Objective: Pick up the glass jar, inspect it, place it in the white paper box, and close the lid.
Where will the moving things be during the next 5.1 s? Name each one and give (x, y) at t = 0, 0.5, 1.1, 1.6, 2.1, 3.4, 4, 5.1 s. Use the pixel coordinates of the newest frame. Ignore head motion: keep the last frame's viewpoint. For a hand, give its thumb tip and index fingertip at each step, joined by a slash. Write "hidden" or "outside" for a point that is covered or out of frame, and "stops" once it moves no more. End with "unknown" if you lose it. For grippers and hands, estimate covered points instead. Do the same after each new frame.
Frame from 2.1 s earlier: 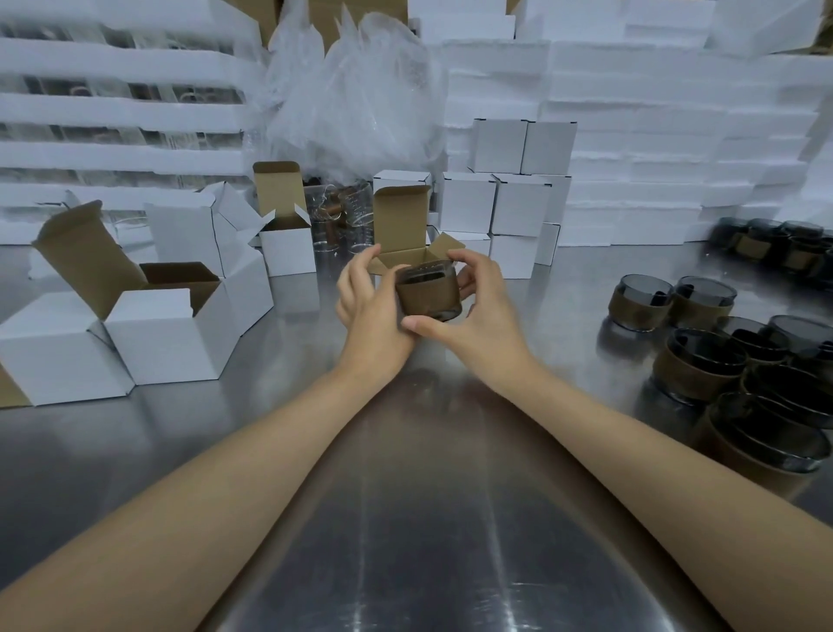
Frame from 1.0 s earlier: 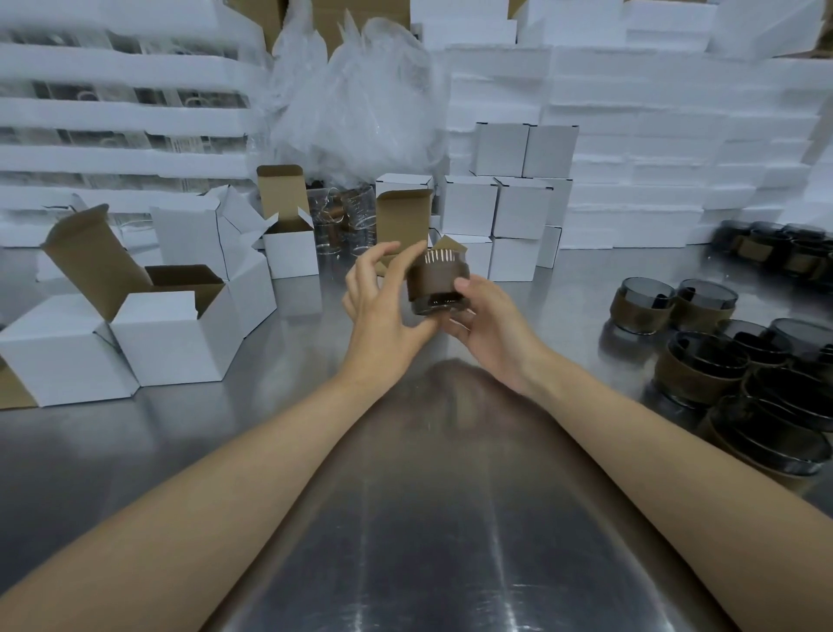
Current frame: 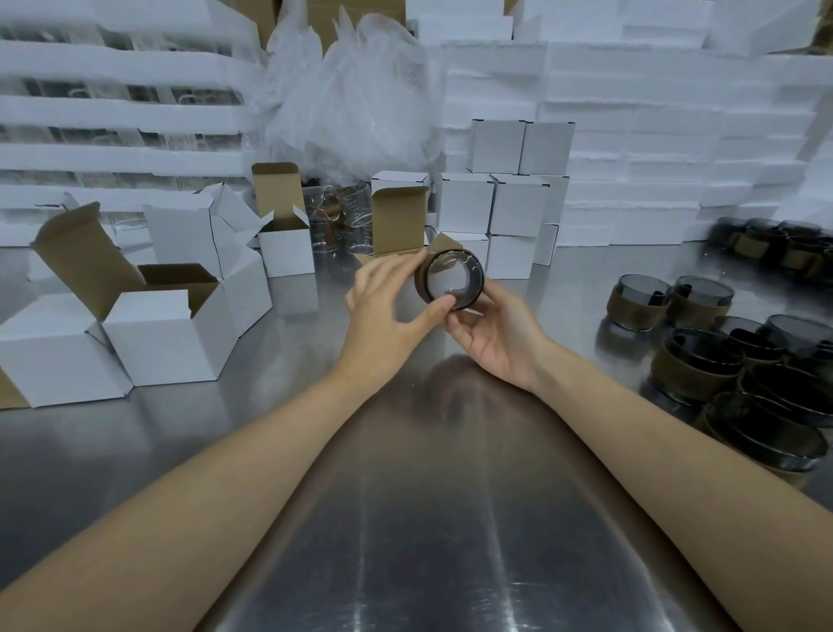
smoked glass jar with brown band: (449, 278) (438, 262) (437, 264) (439, 266) (453, 261) (443, 263) (441, 279) hidden
white paper box: (406, 287) (406, 287) (406, 287) (416, 298) (443, 312) (444, 316) stops
left hand: (450, 291)/(427, 244) (436, 279)/(417, 246) (444, 300)/(430, 273) (409, 308)/(407, 280) (416, 308)/(414, 263) (434, 297)/(413, 246) (436, 310)/(419, 274) (422, 286)/(416, 267)
right hand: (469, 270)/(444, 290) (455, 292)/(441, 287) (454, 267)/(441, 252) (430, 304)/(466, 241) (459, 266)/(479, 238) (476, 265)/(471, 228) (476, 275)/(455, 262) (476, 285)/(462, 259)

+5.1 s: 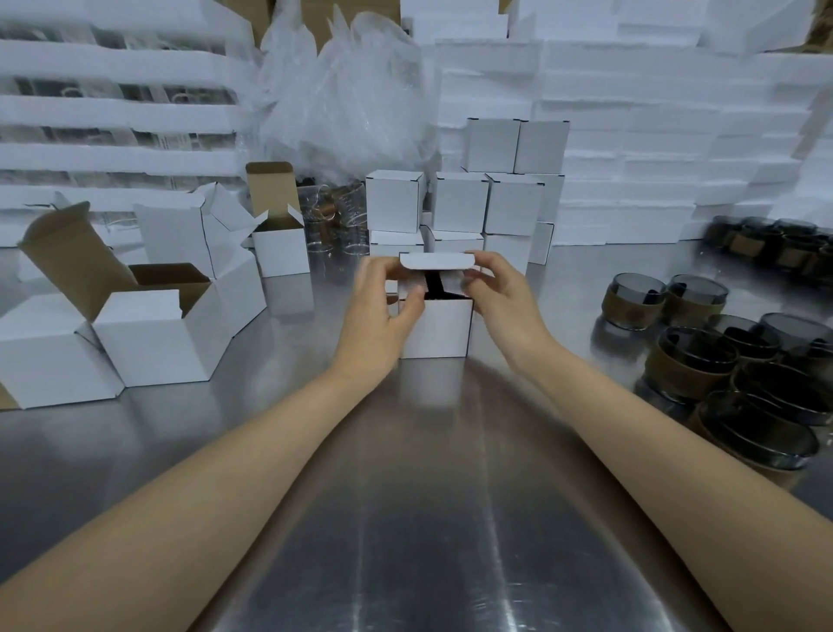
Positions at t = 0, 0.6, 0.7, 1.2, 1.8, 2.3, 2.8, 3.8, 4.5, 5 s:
white paper box: (435, 319) (432, 315) (431, 314) (427, 303) (457, 280) (478, 265) stops
white paper box: (161, 330) (161, 330) (161, 330) (161, 330) (161, 330) (161, 330) (161, 330) (408, 310) (428, 304) (436, 300)
left hand: (415, 285)/(409, 266) (408, 274)/(418, 269) (408, 275)/(418, 270) (407, 281)/(414, 268) (398, 319)/(407, 296) (380, 312)/(385, 294) (295, 304)/(271, 264) (409, 279)/(376, 227) (370, 281)/(380, 250) (431, 301)/(396, 267)
right hand: (470, 284)/(455, 258) (454, 281)/(438, 269) (454, 279)/(440, 270) (435, 315)/(436, 273) (460, 318)/(435, 292) (454, 321)/(456, 294) (457, 327)/(452, 317) (478, 317)/(463, 309) (472, 310)/(461, 253) (476, 303)/(467, 260)

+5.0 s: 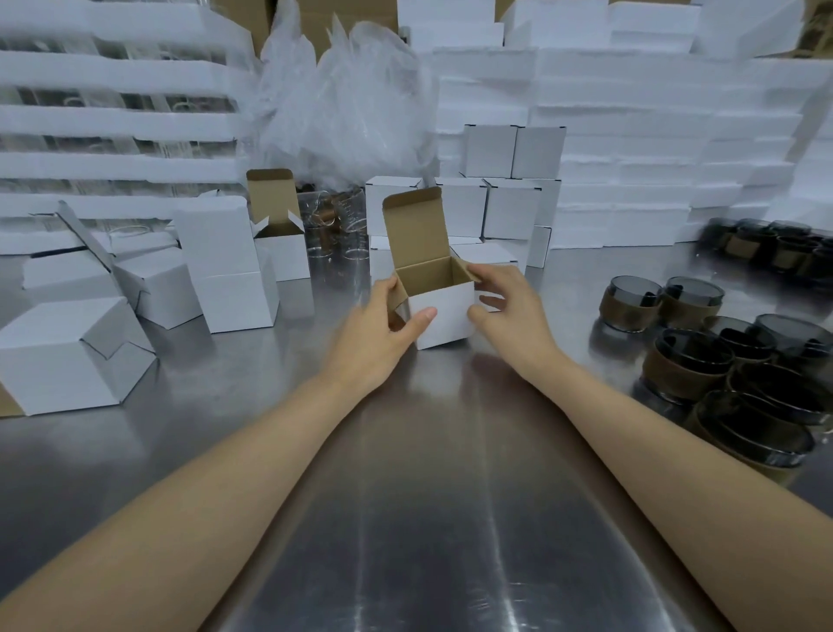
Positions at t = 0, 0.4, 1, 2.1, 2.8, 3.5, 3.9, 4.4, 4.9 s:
white paper box: (436, 305) (430, 312) (425, 307) (419, 303) (398, 270) stops
smoked glass jar with brown band: (630, 304) (630, 304) (582, 294) (525, 267) (442, 295) (422, 306) (434, 287) (438, 298) (447, 308)
left hand: (431, 305)/(396, 273) (431, 308)/(387, 269) (420, 302)/(389, 267) (405, 307)/(403, 262) (436, 323)/(429, 261) (414, 335)/(421, 290) (436, 315)/(417, 250) (430, 329)/(434, 265) (454, 337)/(449, 267)
right hand: (476, 307)/(466, 264) (538, 302)/(534, 265) (532, 308)/(552, 279) (510, 265)/(541, 268) (445, 323)/(458, 260) (414, 332)/(421, 270) (437, 316)/(452, 256) (447, 328)/(456, 271) (439, 338)/(447, 279)

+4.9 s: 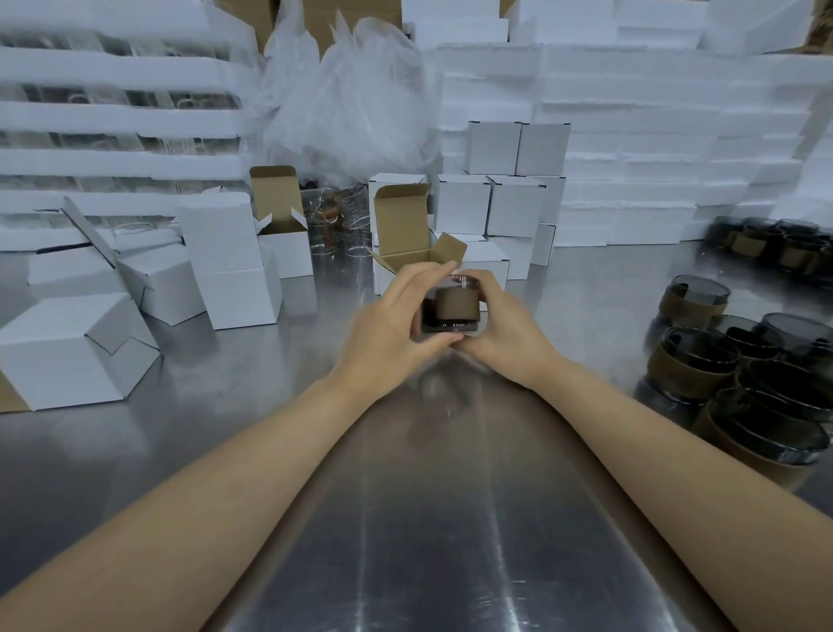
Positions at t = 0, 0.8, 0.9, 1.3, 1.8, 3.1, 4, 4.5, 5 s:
white paper box: (404, 263) (404, 263) (404, 263) (404, 263) (404, 263) (404, 263) (440, 322) (438, 316) (433, 319)
smoked glass jar with brown band: (450, 305) (438, 284) (442, 285) (440, 297) (450, 273) (455, 278) (446, 262) (439, 289) hidden
left hand: (458, 334)/(452, 264) (445, 318)/(420, 248) (437, 320)/(429, 250) (429, 321)/(433, 258) (439, 303)/(429, 255) (435, 316)/(435, 266) (424, 305)/(424, 301) (421, 298)/(421, 288) (398, 280)/(413, 285)
right hand: (442, 335)/(450, 276) (442, 319)/(450, 253) (448, 317)/(457, 256) (447, 318)/(454, 269) (467, 279)/(455, 276) (467, 282)/(482, 290) (458, 266)/(464, 272) (460, 293)/(444, 293) (456, 278)/(441, 278)

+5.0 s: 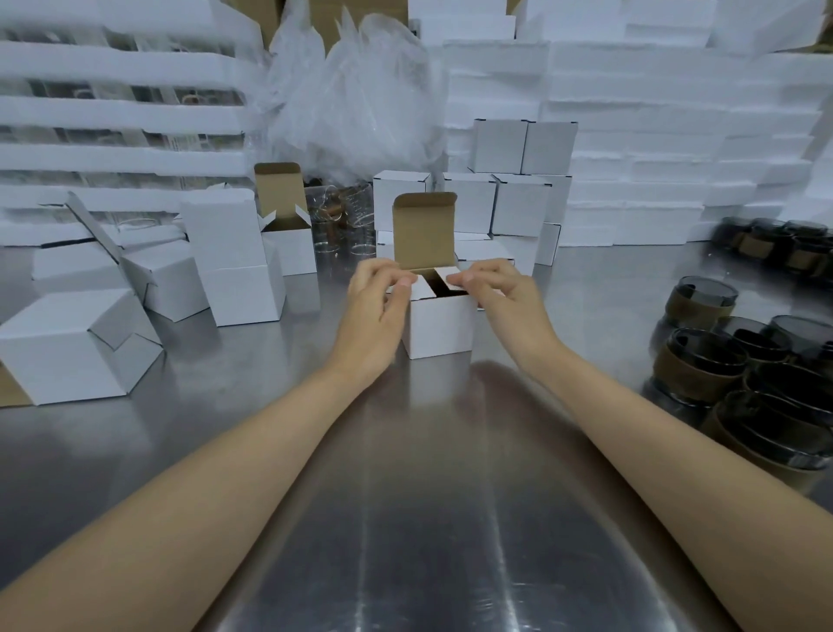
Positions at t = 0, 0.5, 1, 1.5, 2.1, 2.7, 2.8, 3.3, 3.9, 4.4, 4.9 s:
white paper box: (437, 318) (440, 327) (440, 330) (428, 316) (414, 283) (387, 254) stops
white paper box: (243, 287) (243, 287) (243, 287) (243, 287) (243, 287) (243, 287) (243, 287) (267, 233) (434, 316) (433, 329) (431, 321)
left hand: (402, 278)/(417, 283) (406, 286)/(416, 261) (423, 272)/(434, 274) (402, 288)/(426, 273) (388, 298)/(388, 277) (289, 274)/(212, 241) (291, 279)/(181, 271) (254, 258)/(221, 245) (394, 252)/(426, 266) (407, 264)/(413, 252) (394, 266)/(368, 248)
right hand: (461, 277)/(445, 276) (461, 287)/(454, 256) (454, 273)/(450, 269) (447, 292)/(426, 282) (426, 343)/(413, 295) (431, 345)/(420, 337) (430, 346)/(421, 339) (432, 345)/(423, 336) (447, 333)/(458, 244) (479, 306)/(464, 266) (549, 310)/(551, 290)

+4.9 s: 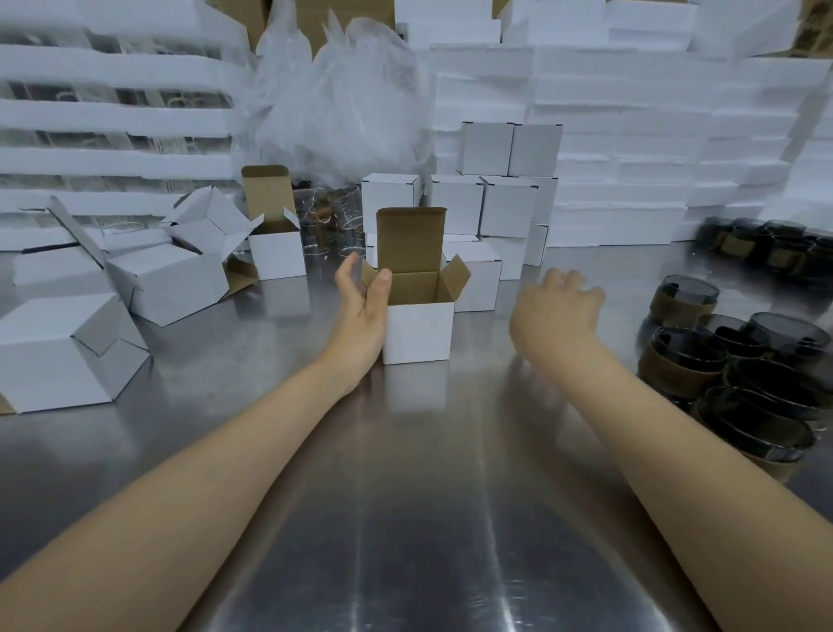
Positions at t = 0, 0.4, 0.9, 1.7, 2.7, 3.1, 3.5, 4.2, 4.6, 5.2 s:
white paper box: (418, 323) (420, 323) (419, 323) (399, 326) stops
smoked glass jar with brown band: (685, 364) (615, 331) (504, 301) (460, 285) (447, 281) (429, 278) (423, 282) (444, 280) (443, 287) (447, 291)
left hand: (383, 268)/(357, 251) (382, 265)/(359, 251) (393, 267)/(364, 250) (442, 313)/(429, 249) (430, 314)/(409, 250) (419, 314)/(399, 250) (429, 316)/(404, 253) (428, 311)/(418, 246) (419, 314)/(419, 249) (428, 316)/(421, 258)
right hand: (536, 310)/(538, 291) (554, 315)/(549, 286) (481, 311)/(513, 255) (433, 287)/(476, 248) (419, 323)/(461, 237) (408, 318)/(443, 222) (407, 321)/(437, 237) (437, 308)/(460, 245) (436, 315)/(462, 252) (461, 324)/(464, 278)

